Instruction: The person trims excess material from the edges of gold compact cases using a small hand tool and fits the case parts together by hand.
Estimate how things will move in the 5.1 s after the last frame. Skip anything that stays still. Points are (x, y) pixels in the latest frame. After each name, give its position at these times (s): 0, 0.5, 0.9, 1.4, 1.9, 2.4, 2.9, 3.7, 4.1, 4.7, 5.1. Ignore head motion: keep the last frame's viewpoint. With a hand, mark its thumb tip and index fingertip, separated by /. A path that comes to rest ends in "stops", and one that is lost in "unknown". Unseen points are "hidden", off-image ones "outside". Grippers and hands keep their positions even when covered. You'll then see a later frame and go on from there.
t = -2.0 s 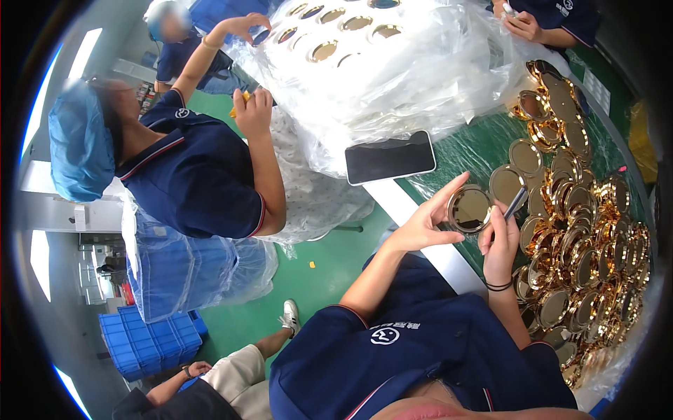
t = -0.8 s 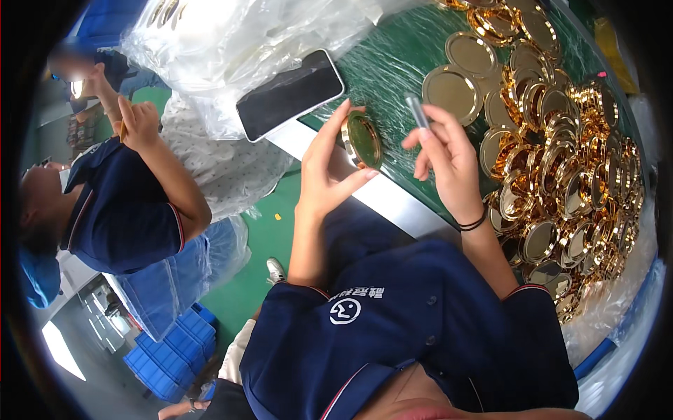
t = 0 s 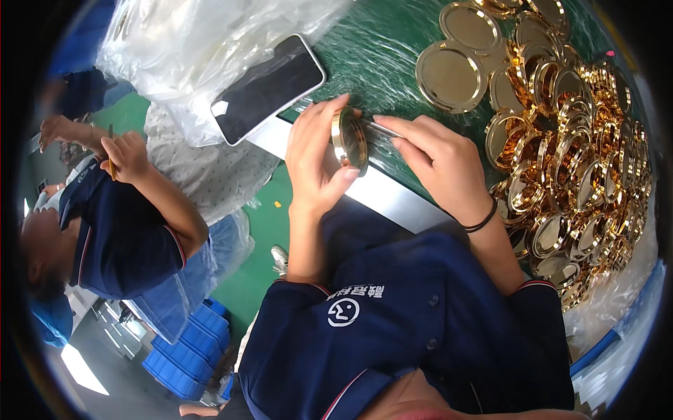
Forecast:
left hand: (365, 166)/(341, 98) (361, 166)/(338, 96) (361, 172)/(336, 98) (371, 176)/(340, 100) (368, 173)/(343, 106) (370, 173)/(341, 108) (374, 176)/(342, 110) (365, 179)/(326, 102) (373, 176)/(330, 103) (375, 181)/(335, 107) (376, 179)/(337, 106)

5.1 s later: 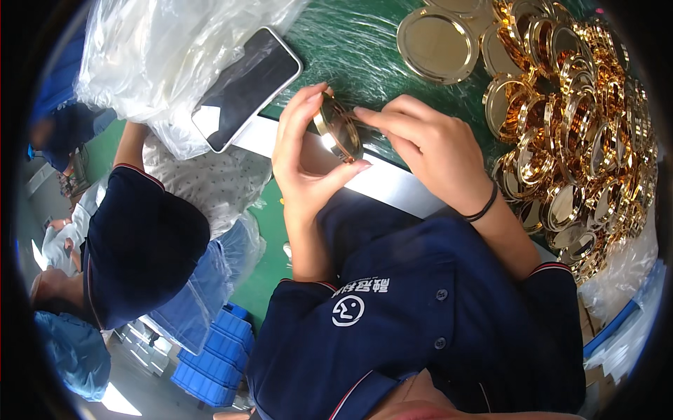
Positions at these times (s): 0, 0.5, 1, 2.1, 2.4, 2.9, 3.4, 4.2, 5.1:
round gold compact case: (338, 128) (335, 128) (333, 127) (331, 129) (312, 123) (337, 121) (334, 120) (338, 119) (330, 116)
small silver trimming blade: (366, 121) (365, 120) (364, 120) (364, 118) (363, 104) (377, 101) (377, 101) (384, 100) (379, 96)

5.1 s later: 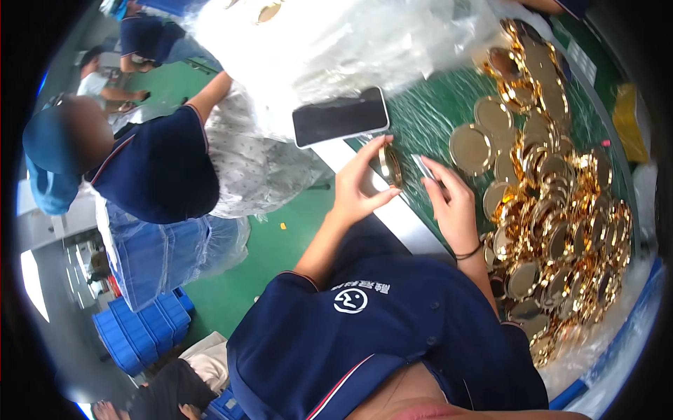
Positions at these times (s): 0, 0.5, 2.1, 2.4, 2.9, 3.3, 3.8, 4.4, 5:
small silver trimming blade: (425, 168) (416, 174) (416, 180) stops
left hand: (398, 189)/(382, 137) (398, 195)/(390, 142) (400, 199)/(395, 150) stops
right hand: (430, 182)/(426, 162) (426, 187)/(420, 169) (424, 192)/(416, 175) stops

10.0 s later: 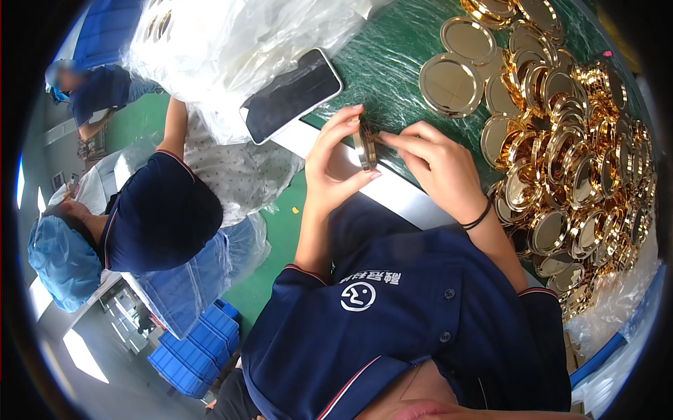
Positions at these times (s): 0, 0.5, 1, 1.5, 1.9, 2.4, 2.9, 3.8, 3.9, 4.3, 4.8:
round gold compact case: (365, 144) (353, 136) (353, 138) (355, 134) (358, 136) (344, 126) (357, 123) (366, 128) (365, 128) (366, 126) (354, 133)
left hand: (378, 172)/(358, 121) (373, 163)/(339, 114) (364, 168)/(343, 123) (347, 155)/(346, 117) (350, 148)/(347, 121) (342, 135)/(319, 139) (359, 136)/(339, 136) (364, 139)/(346, 151) (363, 139)/(346, 152) (364, 138)/(347, 149) (346, 126)/(336, 114)

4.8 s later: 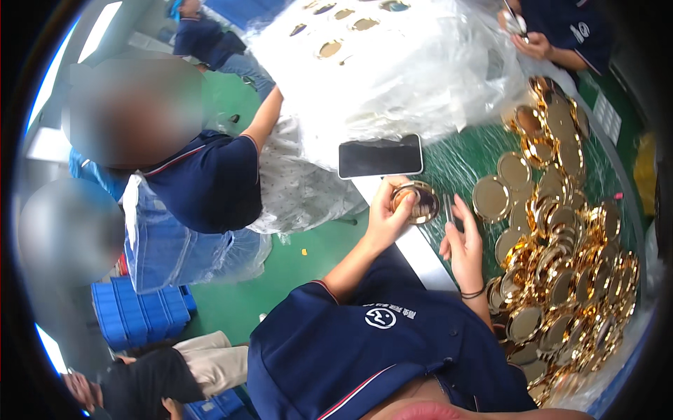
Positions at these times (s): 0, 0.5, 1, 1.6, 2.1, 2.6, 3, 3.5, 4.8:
round gold compact case: (416, 203) (498, 201) (497, 208) (497, 208) hidden hidden hidden hidden hidden
small silver trimming blade: (449, 210) (435, 255) (434, 255) (436, 255) (438, 254) (443, 250) stops
left hand: (413, 196)/(409, 185) (502, 189)/(507, 180) (495, 191)/(513, 182) (488, 230)/(505, 210) (491, 215)/(512, 185) (495, 216)/(513, 180) (496, 217)/(510, 181) (492, 218)/(512, 187) (489, 223)/(520, 184)
right hand: (450, 226)/(456, 199) (432, 229)/(428, 217) (430, 227)/(425, 214) (435, 230)/(430, 218) (434, 227)/(429, 208) (440, 224)/(438, 199) stops

